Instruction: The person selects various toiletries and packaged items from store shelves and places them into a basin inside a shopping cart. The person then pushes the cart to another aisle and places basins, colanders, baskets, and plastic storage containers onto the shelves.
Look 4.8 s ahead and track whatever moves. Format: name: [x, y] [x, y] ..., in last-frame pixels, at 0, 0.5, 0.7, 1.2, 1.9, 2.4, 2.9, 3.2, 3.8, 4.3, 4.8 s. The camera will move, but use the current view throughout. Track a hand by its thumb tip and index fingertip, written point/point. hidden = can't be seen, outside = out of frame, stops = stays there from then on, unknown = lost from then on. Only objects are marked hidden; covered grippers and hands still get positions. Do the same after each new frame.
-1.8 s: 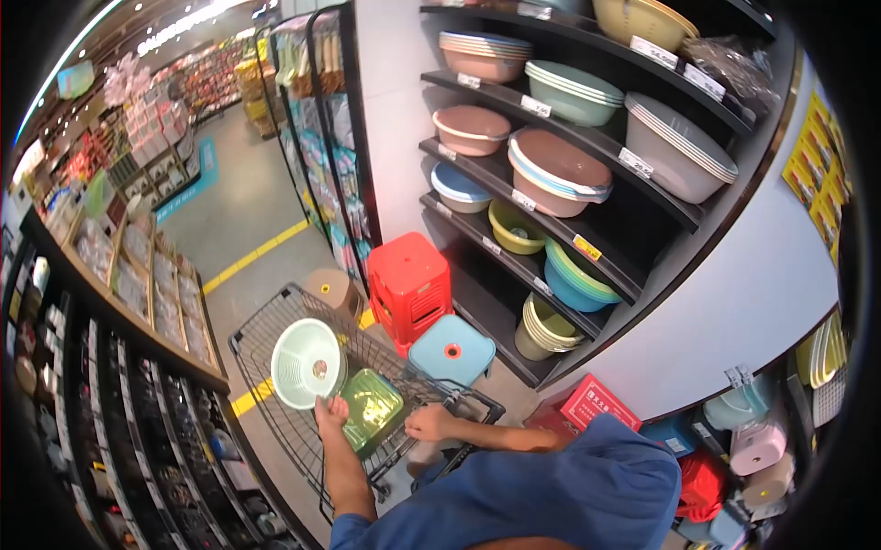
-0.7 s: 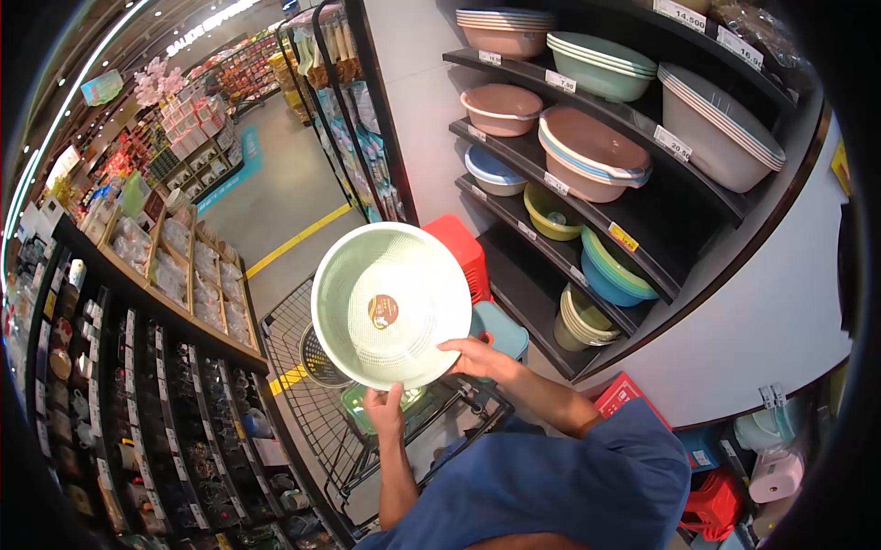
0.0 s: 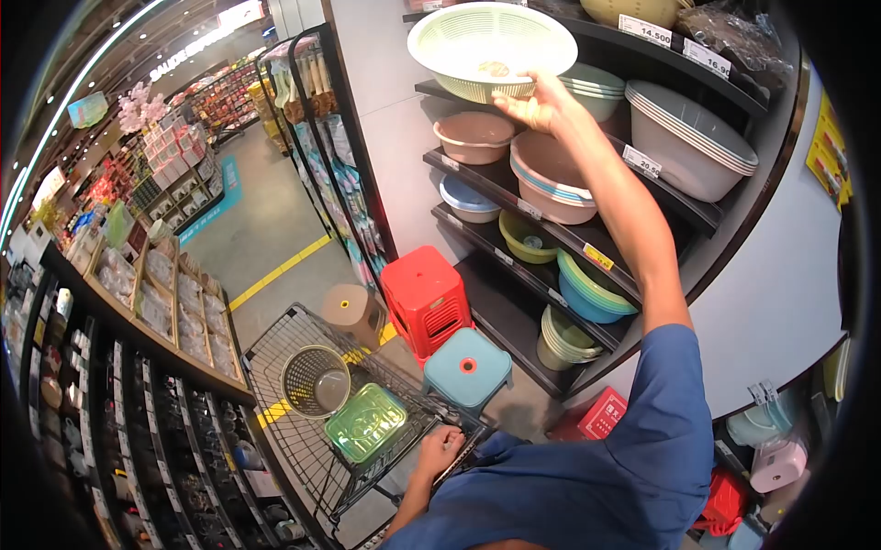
pale green colander: [491, 52] [493, 65] [500, 64] [491, 66] [515, 48] [518, 52] [414, 262] [397, 317] [381, 366] [366, 386] [358, 394]
stack of green colanders: [593, 92] [593, 92] [593, 92] [593, 92] [593, 92] [593, 92] [593, 92] [593, 92] [567, 87] [561, 80] [540, 66]
left hand: [463, 436]/[460, 431] [462, 437]/[459, 433] [462, 438]/[459, 434] [462, 438]/[458, 434] [460, 441]/[457, 436] [458, 442]/[456, 437] [346, 375]/[380, 356] [386, 390]/[390, 384] [377, 430]/[379, 425] [376, 440]/[379, 439] [371, 447]/[376, 447]
right hand: [517, 71]/[497, 82] [525, 70]/[516, 81] [531, 62]/[527, 71] [522, 64]/[519, 70] [563, 35]/[561, 26] [572, 36]/[573, 32] [482, 239]/[474, 214] [471, 261]/[467, 240] [592, 76]/[592, 92] [603, 68]/[596, 80] [596, 67]/[590, 73]

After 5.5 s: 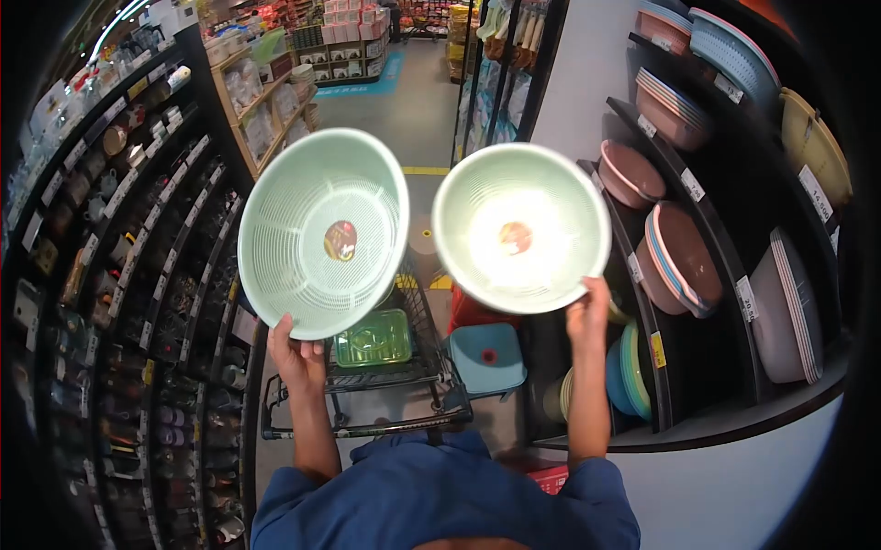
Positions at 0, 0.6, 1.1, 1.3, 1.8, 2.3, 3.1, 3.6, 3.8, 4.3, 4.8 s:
pale green colander: [325, 234] [409, 296] [427, 317] [445, 312] [542, 217] [705, 142] [746, 165] [744, 176] stops
stack of green colanders: [522, 228] [412, 304] [427, 324] [444, 318] [539, 224] [680, 169] [729, 178] [733, 184] stops
left hand: [285, 316]/[292, 305] [301, 322]/[321, 316] [342, 327]/[368, 318] [355, 316]/[379, 306] [421, 292]/[438, 270] [429, 340]/[439, 336] [425, 358]/[429, 354] [423, 367]/[424, 362] [427, 371]/[427, 367] [410, 394]/[404, 396] [347, 362]/[342, 358]
right hand: [588, 278]/[583, 266] [486, 323]/[478, 311] [493, 349]/[486, 337] [509, 350]/[495, 339] [591, 290]/[579, 273] [724, 196]/[709, 195] [754, 172]/[750, 183] [743, 177]/[736, 181] [665, 191]/[649, 182] [393, 353]/[392, 340] [381, 403]/[392, 387]

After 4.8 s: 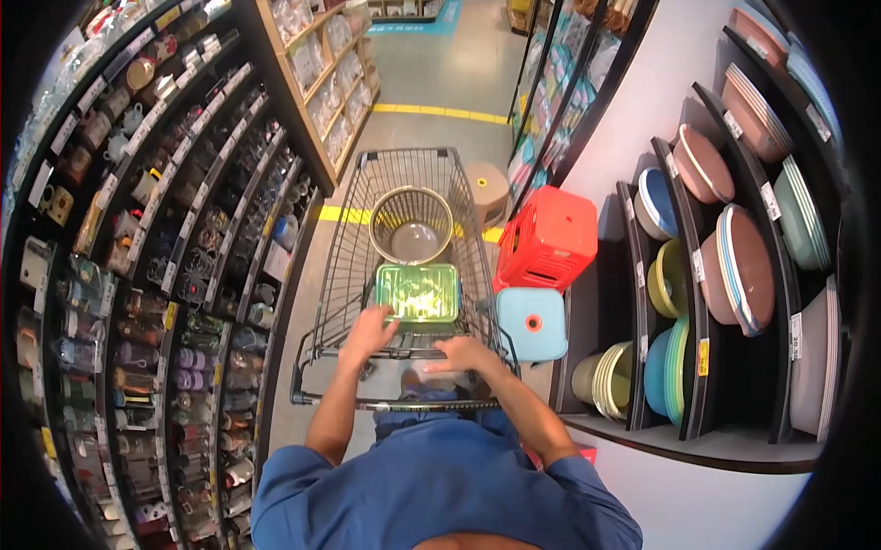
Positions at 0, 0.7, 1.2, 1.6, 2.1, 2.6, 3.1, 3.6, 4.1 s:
clear storage box with green lid: [417, 294] [413, 296] [414, 296] [415, 294] [409, 293] [412, 296] [412, 295] [407, 299] [384, 303]
metal shopping cart: [409, 278] [409, 278] [409, 278] [409, 278] [409, 278] [409, 278] [409, 278] [409, 278] [409, 303]
left hand: [397, 322]/[391, 315] [390, 293]/[388, 296] [383, 308]/[374, 306] [393, 301]/[391, 303] [397, 307]/[397, 308] [400, 308]/[399, 312] [402, 313]/[398, 319] [397, 311]/[396, 315] [382, 353]/[376, 342]
right hand: [428, 369]/[440, 351] [426, 369]/[434, 359] [428, 369]/[434, 357] [430, 371]/[431, 356] [425, 369]/[430, 354] [427, 370]/[429, 358] [425, 371]/[430, 359] [424, 377]/[429, 361] [428, 384]/[425, 369]

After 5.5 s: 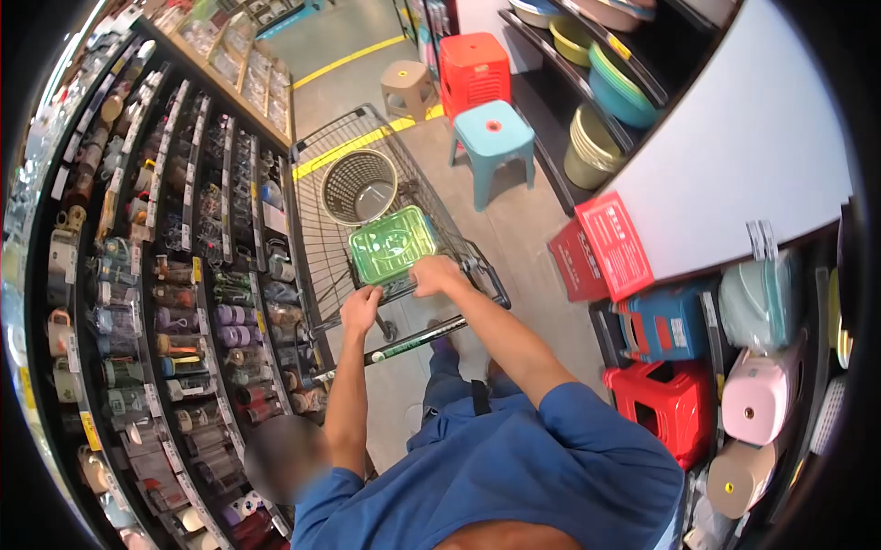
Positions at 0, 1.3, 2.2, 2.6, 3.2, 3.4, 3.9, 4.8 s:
brown perforated wastebasket: [359, 187] [359, 187] [359, 187] [359, 187] [500, 437] [505, 421] [499, 471] hidden
metal shopping cart: [385, 234] [464, 399] [511, 460] [512, 470] [523, 472] stops
left hand: [380, 289]/[379, 298] [480, 491]/[472, 480] [530, 537]/[522, 531] [515, 520]/[504, 509] [490, 451]/[481, 443] [495, 432]/[495, 433] [494, 483]/[496, 480] unknown
right hand: [421, 294]/[418, 281] [511, 482]/[511, 469] [560, 533]/[560, 524] [562, 536]/[563, 526] [567, 541]/[565, 528] [593, 544]/[590, 529] unknown

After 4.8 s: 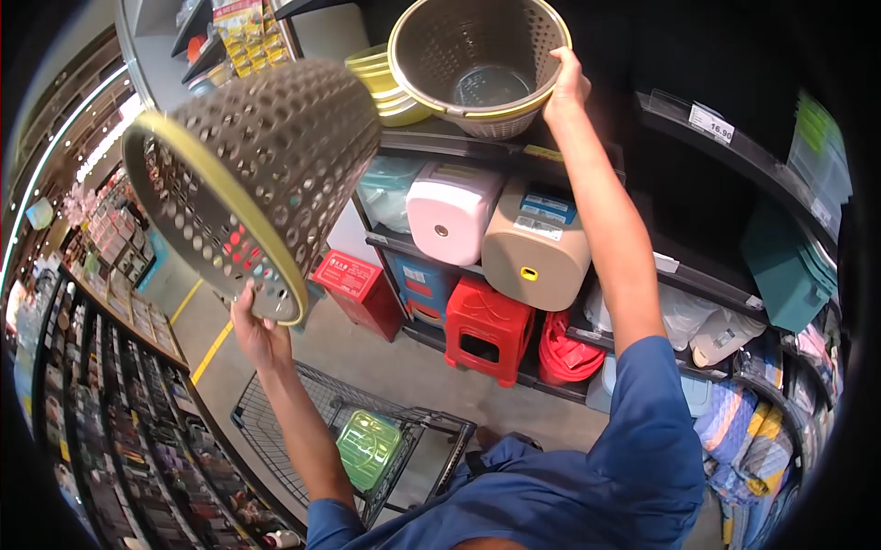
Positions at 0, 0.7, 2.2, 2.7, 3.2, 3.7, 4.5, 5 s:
brown perforated wastebasket: [255, 179] [430, 44] [497, 20] [498, 25] [484, 26] [475, 21] stops
stack of perforated wastebaskets: [480, 62] [514, 99] [504, 65] [497, 72] [486, 77] stops
left hand: [243, 292]/[250, 283] [374, 93]/[379, 96] [380, 415]/[369, 406] [385, 447]/[375, 444] [396, 463]/[386, 458] [378, 464]/[371, 461] [369, 480]/[367, 483] [346, 501]/[353, 496]
right hand: [555, 51]/[552, 58] [573, 52]/[549, 55] [544, 28]/[539, 28] [535, 38]/[529, 44] [511, 30]/[502, 29] [402, 392]/[393, 382] [405, 465]/[401, 447] [428, 471]/[425, 449]

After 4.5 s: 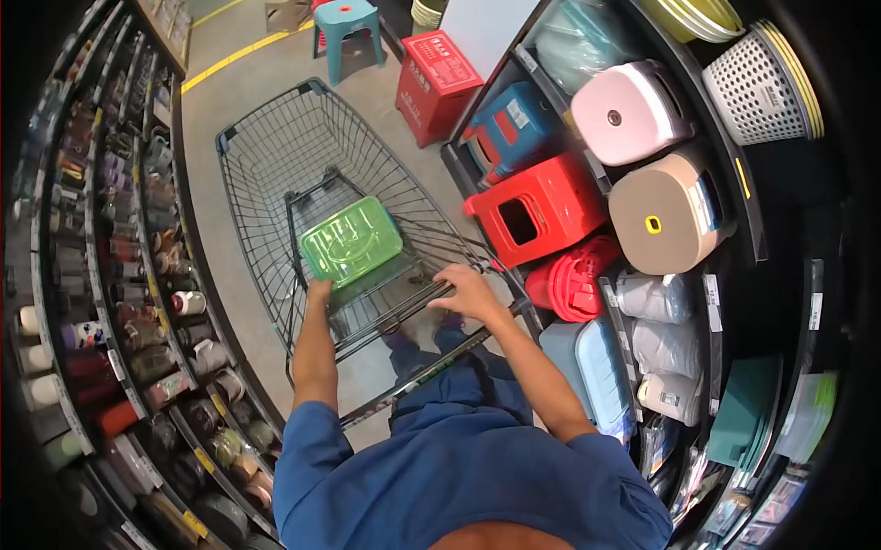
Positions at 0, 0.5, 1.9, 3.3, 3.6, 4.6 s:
clear storage box with green lid: [351, 243] [389, 271] [383, 288] hidden [837, 336] [827, 367]
metal shopping cart: [347, 241] [362, 247] [390, 307] [440, 357] [466, 367] [452, 370]
left hand: [329, 280]/[322, 281] [349, 326]/[346, 315] [321, 347]/[315, 332] unknown
right hand: [433, 308]/[438, 283] [447, 326]/[456, 299] [475, 405]/[479, 382] [533, 445]/[539, 424] [549, 447]/[552, 429] [567, 435]/[569, 416]

